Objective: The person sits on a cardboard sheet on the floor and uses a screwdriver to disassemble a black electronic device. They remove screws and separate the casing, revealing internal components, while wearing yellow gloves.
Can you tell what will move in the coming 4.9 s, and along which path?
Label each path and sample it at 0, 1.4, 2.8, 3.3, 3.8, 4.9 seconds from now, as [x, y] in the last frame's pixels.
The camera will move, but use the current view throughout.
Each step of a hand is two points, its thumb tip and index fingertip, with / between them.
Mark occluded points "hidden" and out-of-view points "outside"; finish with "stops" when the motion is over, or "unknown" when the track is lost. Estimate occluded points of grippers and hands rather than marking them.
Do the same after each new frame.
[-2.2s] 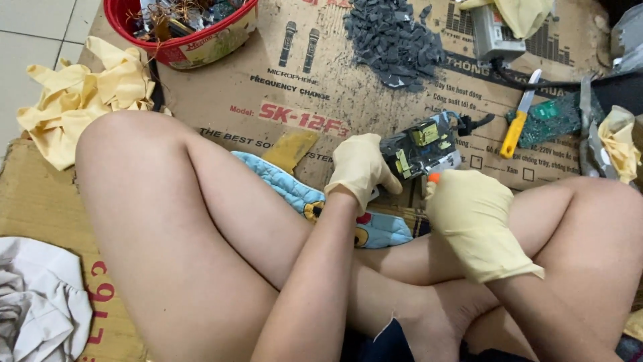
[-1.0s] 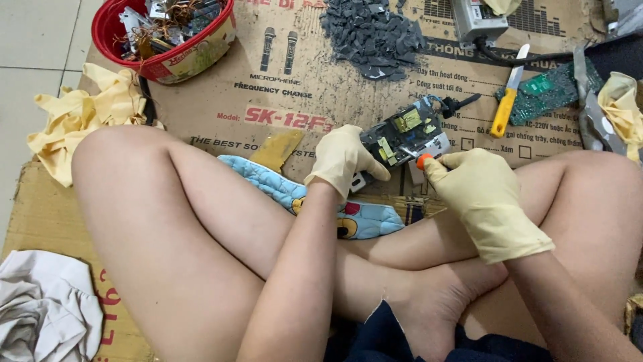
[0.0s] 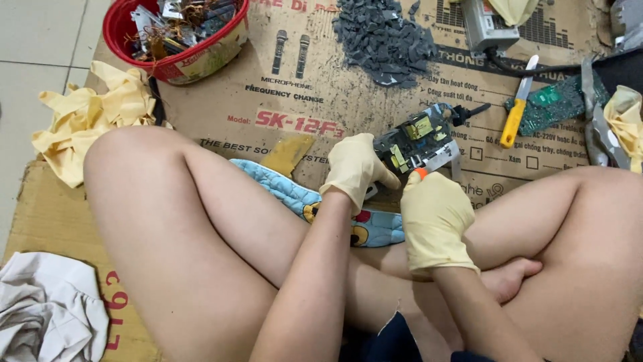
orange-handled screwdriver: [420, 173] [433, 159] [426, 166] [425, 178] [420, 173] [427, 174]
left hand: [391, 182]/[367, 155] [386, 184]/[365, 157] [385, 193]/[366, 165] [386, 194]/[364, 164] [387, 192]/[369, 165] [388, 187]/[370, 168]
right hand: [389, 181]/[401, 190] [437, 159]/[446, 172] [433, 162]/[456, 177] [430, 173]/[445, 186] [423, 164]/[454, 170] [435, 172]/[441, 189]

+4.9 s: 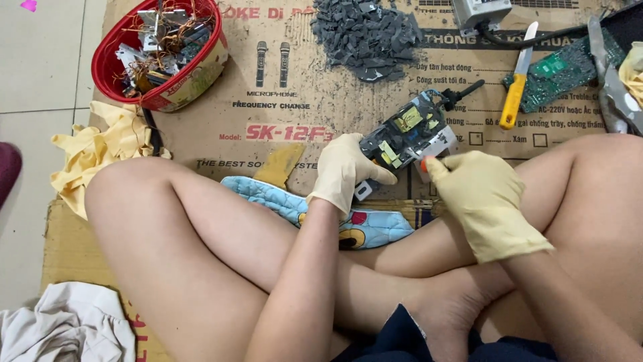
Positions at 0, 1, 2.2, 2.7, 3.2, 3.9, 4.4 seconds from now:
orange-handled screwdriver: [425, 165] [422, 149] [423, 151] [420, 150] [424, 147] [422, 161] [421, 157]
right hand: [432, 163]/[442, 178] [429, 142]/[461, 144] [422, 132]/[456, 144] [414, 146]/[450, 158] [413, 148]/[443, 167] [425, 153]/[439, 159] [425, 151]/[450, 164]

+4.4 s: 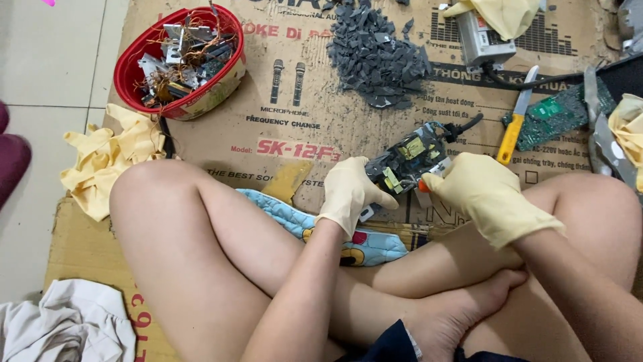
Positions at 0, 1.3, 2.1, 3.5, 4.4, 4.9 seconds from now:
black electronic device with exposed circuit board: [403, 163] [401, 160] [399, 161] [362, 48] [315, 51] [336, 77]
orange-handled screwdriver: [424, 185] [416, 189] [417, 190] [472, 185] [382, 161] [428, 129]
left hand: [390, 209]/[370, 185] [385, 207]/[366, 173] [386, 208]/[366, 176] [316, 65]/[323, 60] [315, 121]/[278, 95] [326, 131]/[294, 111]
right hand: [429, 180]/[452, 195] [419, 187]/[429, 194] [422, 188]/[424, 199] [482, 182]/[469, 197] [386, 169]/[395, 169] [426, 138]/[438, 137]

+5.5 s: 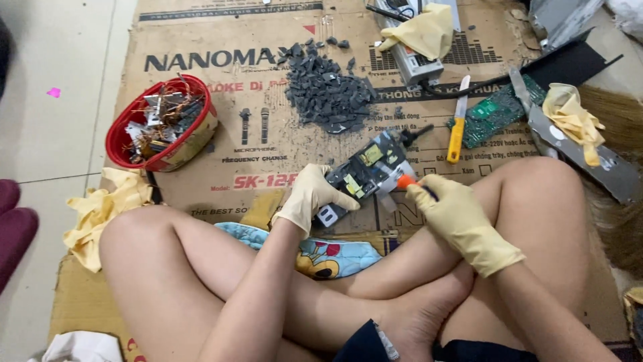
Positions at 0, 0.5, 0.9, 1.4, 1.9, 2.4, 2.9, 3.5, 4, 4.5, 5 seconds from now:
black electronic device with exposed circuit board: [366, 169] [365, 177] [368, 181] [365, 177] [365, 177] [364, 174] [359, 176] [360, 178] stops
orange-handled screwdriver: [406, 183] [375, 194] [380, 205] [380, 202] [380, 201] [377, 200] [375, 198] [376, 205] [380, 199] [377, 199] [373, 207]
left hand: [353, 205]/[337, 184] [354, 216]/[339, 193] [354, 219]/[340, 192] [354, 219]/[341, 189] [351, 217]/[337, 190] [335, 152]/[331, 169] [325, 156]/[325, 171] [325, 159]/[327, 175] [322, 163]/[323, 180] stops
right hand: [411, 184]/[413, 196] [375, 189]/[399, 198] [380, 203]/[396, 218] [383, 205]/[394, 214] [378, 204]/[394, 210] [381, 203]/[387, 205] [367, 201]/[389, 208] [372, 207]/[386, 215] [372, 202]/[385, 210] [377, 199]/[393, 208] [370, 209]/[382, 217]

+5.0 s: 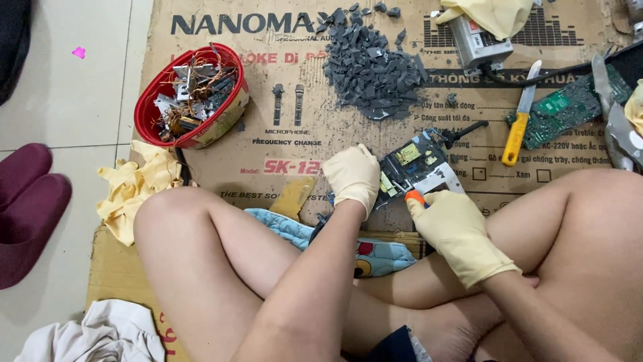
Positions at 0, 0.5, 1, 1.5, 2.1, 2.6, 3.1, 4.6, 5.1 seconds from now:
left hand: [361, 145]/[362, 162] [363, 143]/[361, 161] [364, 141]/[362, 159] [364, 144]/[363, 160] [372, 151]/[366, 159] [371, 154]/[366, 162] stops
right hand: [411, 199]/[422, 207] [373, 174]/[387, 192] [418, 192]/[430, 209] [402, 175]/[416, 196] [410, 193]/[430, 212] [413, 182]/[434, 203] [414, 190]/[437, 211] [409, 185]/[432, 204] [408, 197]/[425, 209]

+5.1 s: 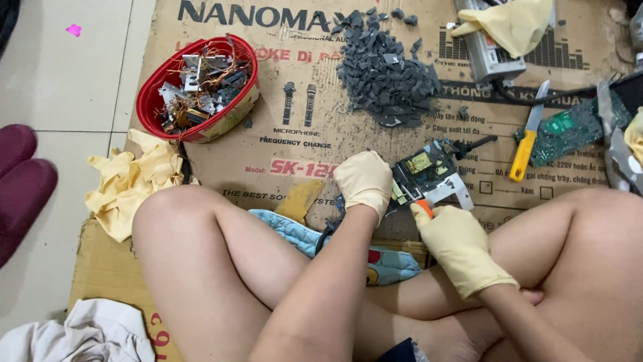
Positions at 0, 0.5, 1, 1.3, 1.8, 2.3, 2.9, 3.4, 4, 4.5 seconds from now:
black electronic device with exposed circuit board: [410, 175] [407, 178] [411, 178] [409, 179] [410, 176] [424, 185] [411, 145] [404, 110] [353, 109] [365, 105]
orange-handled screwdriver: [423, 206] [424, 197] [420, 206] [427, 211] [455, 168] [470, 209] [467, 217] [470, 194] [450, 134] [439, 130]
left hand: [377, 167]/[373, 174] [375, 166]/[370, 174] [378, 163]/[373, 170] [375, 160]/[372, 171] [374, 158]/[372, 171] [425, 234]/[373, 184] [407, 140]/[404, 148] [389, 129]/[389, 132] [345, 132]/[346, 133] [361, 136]/[347, 143]
right hand: [414, 209]/[429, 222] [422, 196]/[446, 209] [411, 205]/[430, 223] [425, 214]/[438, 231] [455, 168]/[461, 208] [474, 213]/[470, 246] [475, 219]/[461, 250] [465, 200]/[464, 228] [455, 143]/[460, 142] [438, 140]/[448, 140]

